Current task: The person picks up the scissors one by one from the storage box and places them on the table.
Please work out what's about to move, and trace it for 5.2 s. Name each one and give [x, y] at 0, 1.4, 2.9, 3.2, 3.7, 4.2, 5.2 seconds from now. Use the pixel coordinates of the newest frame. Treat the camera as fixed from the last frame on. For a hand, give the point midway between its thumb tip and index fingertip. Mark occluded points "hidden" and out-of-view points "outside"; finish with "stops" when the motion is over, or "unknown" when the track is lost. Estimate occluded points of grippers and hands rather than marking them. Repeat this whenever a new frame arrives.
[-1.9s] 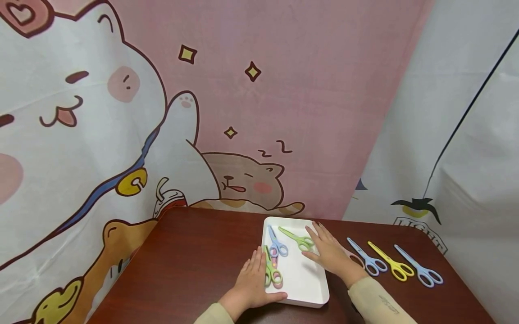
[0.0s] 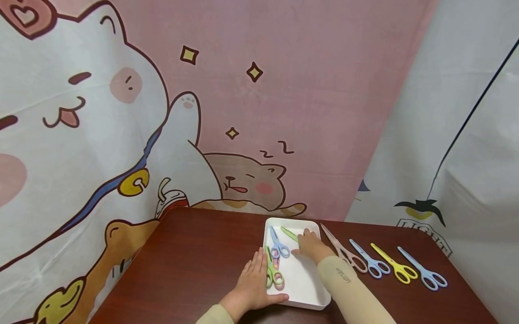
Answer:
light green scissors: [292, 237] [297, 232] [321, 234] [331, 236] [341, 245] [346, 250] [355, 271]
right hand: [302, 246] [305, 239] [328, 241] [338, 245] [348, 254] [354, 261] [362, 282]

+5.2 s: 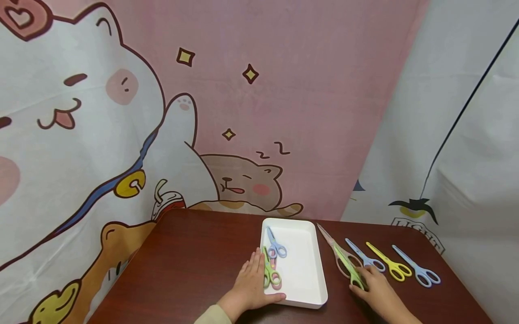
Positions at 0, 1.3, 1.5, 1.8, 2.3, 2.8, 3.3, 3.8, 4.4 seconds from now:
light green scissors: [350, 269] [347, 285] [347, 285] [347, 286] [346, 285] [344, 283] [347, 286] stops
right hand: [358, 280] [356, 299] [356, 300] [356, 302] [356, 302] [353, 294] [344, 277] [331, 265] [309, 254]

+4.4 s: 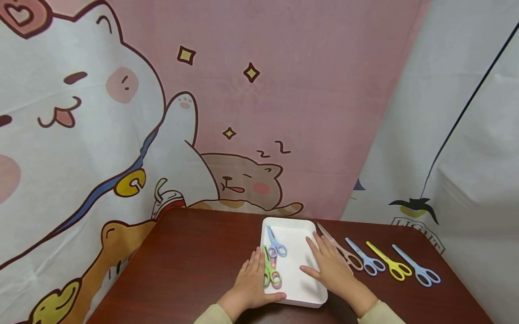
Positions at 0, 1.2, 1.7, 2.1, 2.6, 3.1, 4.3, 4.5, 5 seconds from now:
light blue scissors: [275, 243] [275, 243] [275, 243] [274, 240] [272, 239] [272, 237] [280, 231] [281, 231] [288, 231]
right hand: [310, 253] [284, 242] [281, 243] [280, 245] [276, 250] [278, 256] [289, 244] [290, 242] [298, 243]

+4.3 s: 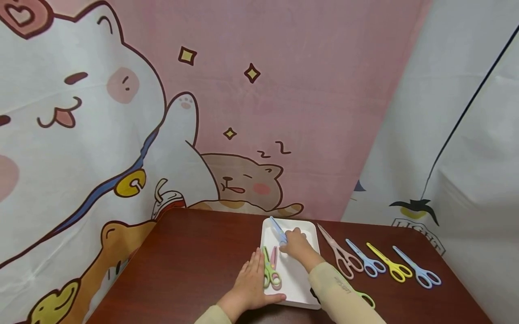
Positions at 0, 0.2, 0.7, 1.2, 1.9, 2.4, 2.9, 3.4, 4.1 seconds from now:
light blue scissors: [280, 232] [281, 231] [289, 232] [297, 232] [313, 238] [326, 244] [337, 248] [346, 252] [358, 258]
right hand: [289, 245] [290, 243] [298, 243] [305, 243] [322, 248] [334, 255] [347, 260] [355, 265] [367, 271]

